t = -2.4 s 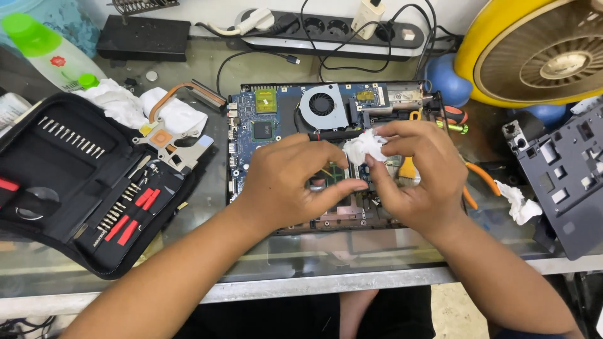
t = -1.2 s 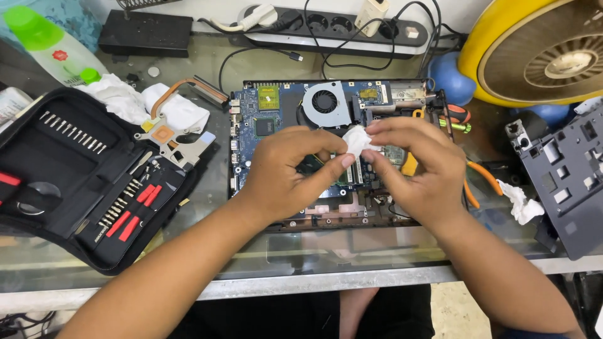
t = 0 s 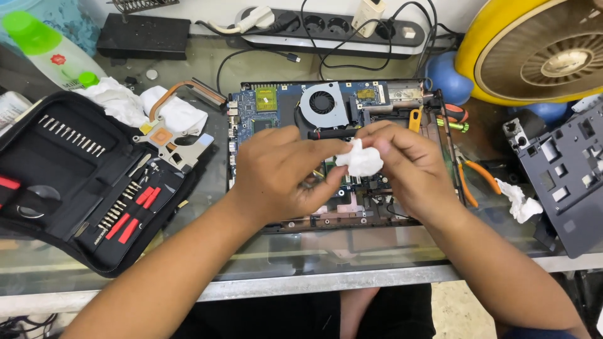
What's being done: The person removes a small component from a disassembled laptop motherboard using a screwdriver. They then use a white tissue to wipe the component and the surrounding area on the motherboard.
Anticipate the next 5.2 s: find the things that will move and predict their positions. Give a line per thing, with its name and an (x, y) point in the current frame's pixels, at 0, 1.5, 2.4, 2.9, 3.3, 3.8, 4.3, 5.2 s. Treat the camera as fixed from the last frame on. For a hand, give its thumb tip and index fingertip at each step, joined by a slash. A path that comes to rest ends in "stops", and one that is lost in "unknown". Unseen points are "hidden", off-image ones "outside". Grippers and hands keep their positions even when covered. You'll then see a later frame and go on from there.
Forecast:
crumpled white tissue: (361, 160) (358, 154) (375, 142) (365, 144) (361, 145) (362, 152) (355, 162) (360, 159)
small green CPU chip: (315, 176) (307, 168) (347, 143) (346, 145) (345, 145) (345, 152) (346, 157) (348, 161)
left hand: (343, 161)/(344, 150) (348, 165)/(344, 148) (335, 141)/(354, 118) (338, 160)/(344, 131) (335, 160)/(341, 132) (334, 154)/(338, 139) (336, 154)/(330, 149) (339, 158)/(333, 151)
right hand: (378, 146)/(363, 145) (364, 173)/(366, 145) (364, 151)/(389, 153) (355, 154)/(366, 133) (358, 153)/(360, 142) (359, 158)/(358, 146) (363, 167)/(354, 154) (369, 157)/(359, 148)

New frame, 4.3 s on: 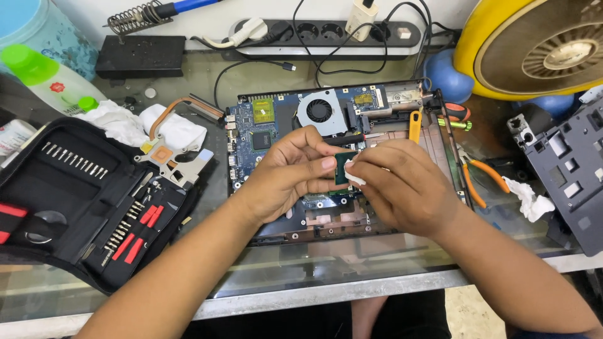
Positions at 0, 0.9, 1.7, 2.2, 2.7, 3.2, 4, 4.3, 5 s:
left hand: (334, 165)/(327, 160) (337, 169)/(331, 162) (335, 167)/(328, 159) (335, 165)/(324, 159) (337, 169)/(316, 169) (337, 171)/(319, 173) (337, 169)/(326, 173) stops
right hand: (362, 178)/(352, 165) (367, 167)/(356, 158) (370, 164)/(355, 159) (368, 165)/(357, 157) (365, 173)/(352, 163) (365, 169)/(354, 161) (357, 173)/(349, 163) (357, 168)/(350, 158) (362, 163)/(350, 165)

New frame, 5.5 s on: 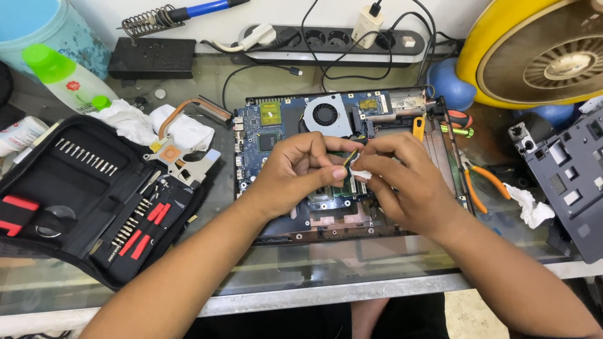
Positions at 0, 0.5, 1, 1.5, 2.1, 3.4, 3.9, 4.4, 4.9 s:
left hand: (344, 171)/(330, 171) (344, 162)/(332, 165) (335, 157)/(324, 161) (333, 155)/(322, 161) (334, 158)/(324, 163) (342, 168)/(330, 169) (342, 168)/(329, 170) (338, 163)/(328, 166) (341, 171)/(335, 161)
right hand: (360, 168)/(354, 166) (367, 172)/(346, 171) (377, 169)/(368, 160) (374, 168)/(361, 165) (371, 174)/(369, 163) (363, 167)/(362, 162) (370, 171)/(363, 170) (368, 170)/(363, 169) (363, 177)/(364, 168)

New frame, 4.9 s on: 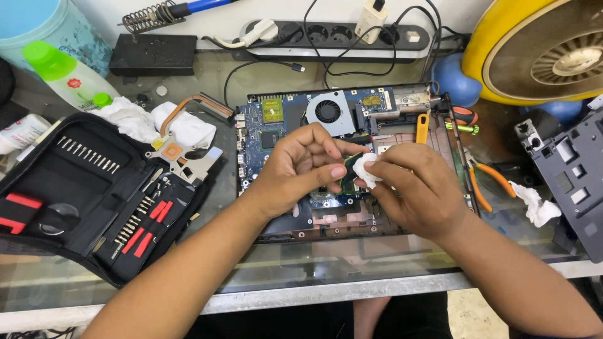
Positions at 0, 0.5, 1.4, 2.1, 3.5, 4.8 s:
left hand: (344, 169)/(338, 159) (345, 172)/(337, 161) (342, 170)/(330, 172) (342, 163)/(330, 164) (342, 165)/(330, 166) (337, 168)/(322, 167)

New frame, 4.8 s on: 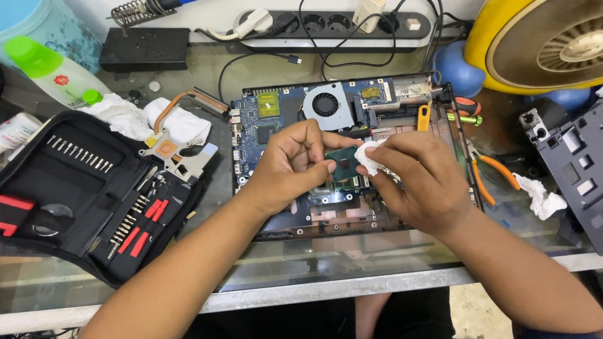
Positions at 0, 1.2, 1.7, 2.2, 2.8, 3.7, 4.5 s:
crumpled white tissue: (369, 156) (369, 170) (362, 171) (363, 171) (359, 168) (372, 168) (358, 169)
left hand: (335, 163)/(319, 163) (350, 182)/(331, 171) (347, 179)/(328, 171) (348, 184)/(331, 177) (350, 182)/(333, 175) (347, 177)/(328, 172) (346, 176)/(326, 171)
right hand: (368, 162)/(365, 151) (365, 174)/(363, 162) (363, 170)/(356, 162) (367, 166)/(360, 165) (362, 164)/(357, 164) (377, 169)/(368, 155) (363, 161)/(355, 163)

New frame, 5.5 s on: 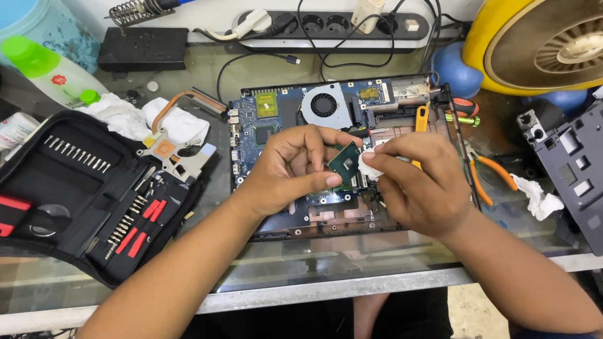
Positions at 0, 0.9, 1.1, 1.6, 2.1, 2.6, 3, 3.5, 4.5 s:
crumpled white tissue: (369, 165) (371, 159) (367, 158) (367, 166) (359, 167) (358, 168) (358, 166) (364, 162) (372, 159)
left hand: (339, 176)/(320, 169) (345, 179)/(322, 171) (346, 179)/(324, 169) (348, 182)/(326, 169) (349, 181)/(325, 168) (348, 181)/(326, 167) (348, 179)/(328, 166) (344, 174)/(326, 154) (342, 170)/(327, 140)
right hand: (381, 158)/(368, 160) (374, 162)/(358, 163) (372, 161)/(357, 159) (376, 162)/(363, 162) (367, 164)/(358, 161) (368, 161)/(356, 164) (369, 161)/(356, 162) (376, 156)/(362, 158) (380, 152)/(367, 151)

